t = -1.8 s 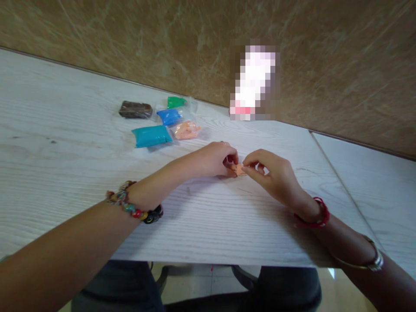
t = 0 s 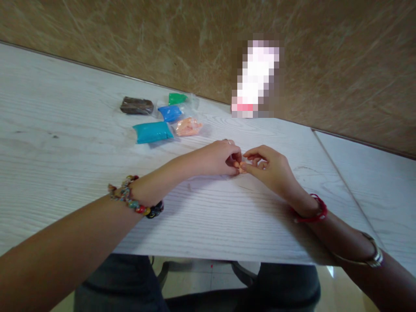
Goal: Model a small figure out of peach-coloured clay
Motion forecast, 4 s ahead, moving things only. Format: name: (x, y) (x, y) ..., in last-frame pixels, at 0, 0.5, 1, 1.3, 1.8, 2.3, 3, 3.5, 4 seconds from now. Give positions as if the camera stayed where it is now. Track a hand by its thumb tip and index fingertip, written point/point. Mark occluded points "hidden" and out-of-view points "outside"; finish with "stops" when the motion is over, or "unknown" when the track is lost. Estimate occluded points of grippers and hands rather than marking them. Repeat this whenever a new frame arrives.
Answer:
small peach clay figure: (240, 167) (241, 168) (245, 160) (248, 150) (249, 155) (249, 156) (246, 152) (238, 157) (241, 151)
left hand: (238, 171)/(238, 168) (239, 169)/(239, 168) (246, 164)/(245, 151) (252, 155)/(245, 148) (249, 159)/(246, 143) (249, 160)/(245, 143) (244, 156)/(241, 140) (236, 160)/(233, 145) (239, 152)/(233, 138)
right hand: (241, 166)/(242, 160) (241, 165)/(244, 168) (246, 160)/(244, 161) (250, 152)/(247, 151) (248, 156)/(247, 156) (248, 157)/(247, 157) (253, 162)/(246, 158) (243, 171)/(232, 165) (252, 161)/(240, 152)

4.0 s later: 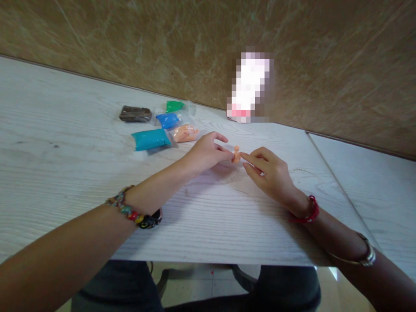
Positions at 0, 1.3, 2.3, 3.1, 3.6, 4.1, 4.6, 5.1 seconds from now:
small peach clay figure: (237, 155) (242, 155) (243, 156) (244, 152) (247, 155) stops
left hand: (235, 157)/(229, 143) (239, 156)/(233, 142) (239, 158)/(236, 143) (242, 154)/(237, 142) (247, 157)/(240, 146) stops
right hand: (247, 165)/(236, 157) (246, 165)/(241, 160) (245, 165)/(244, 163) (253, 162)/(244, 155) (256, 165)/(246, 157) (258, 163)/(248, 156) (259, 161)/(249, 155) (258, 163)/(249, 160)

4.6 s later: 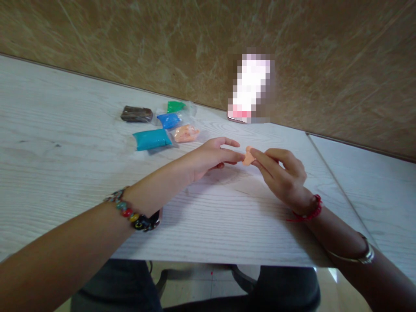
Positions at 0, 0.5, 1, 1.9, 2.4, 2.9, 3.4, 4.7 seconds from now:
small peach clay figure: (248, 157) (248, 157) (249, 156) (245, 154) (245, 156) (244, 158) (242, 158) (240, 162)
left hand: (247, 158)/(242, 146) (247, 158)/(242, 146) (249, 157)/(242, 147) (243, 155)/(237, 143) (247, 159)/(242, 143) (246, 161)/(243, 140) (242, 164)/(237, 144) (235, 161)/(236, 157)
right hand: (260, 162)/(250, 156) (258, 163)/(249, 161) (259, 162)/(251, 159) (250, 161)/(249, 150) (246, 158)/(245, 158) (245, 158)/(244, 160) (247, 158)/(244, 155) (243, 165)/(241, 161)

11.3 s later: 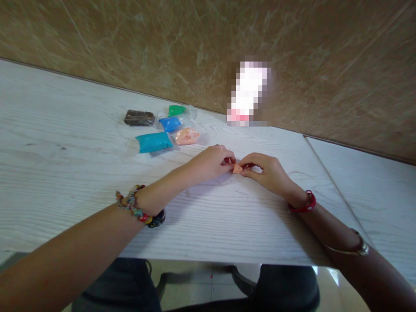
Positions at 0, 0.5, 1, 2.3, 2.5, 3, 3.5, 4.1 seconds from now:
right hand: (241, 172)/(237, 169) (241, 169)/(237, 171) (240, 169)/(236, 170) (237, 172)/(235, 168) (241, 164)/(235, 169) (244, 164)/(242, 167) (244, 169)/(240, 171) (242, 168)/(240, 171)

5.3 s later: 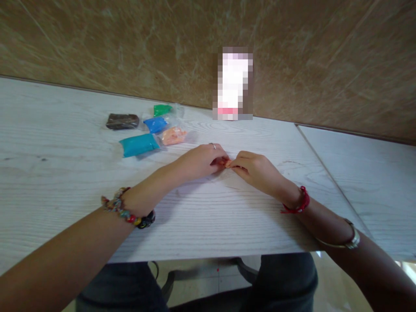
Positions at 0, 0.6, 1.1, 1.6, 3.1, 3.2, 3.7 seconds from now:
left hand: (223, 165)/(228, 165) (222, 166)/(226, 165) (228, 161)/(224, 160) (230, 160)/(227, 160) (229, 164)/(231, 144) stops
right hand: (232, 167)/(224, 168) (229, 167)/(228, 166) (230, 159)/(230, 161) (228, 159)/(230, 163) (231, 162)/(226, 161) (231, 161)/(227, 162) (234, 159)/(233, 163)

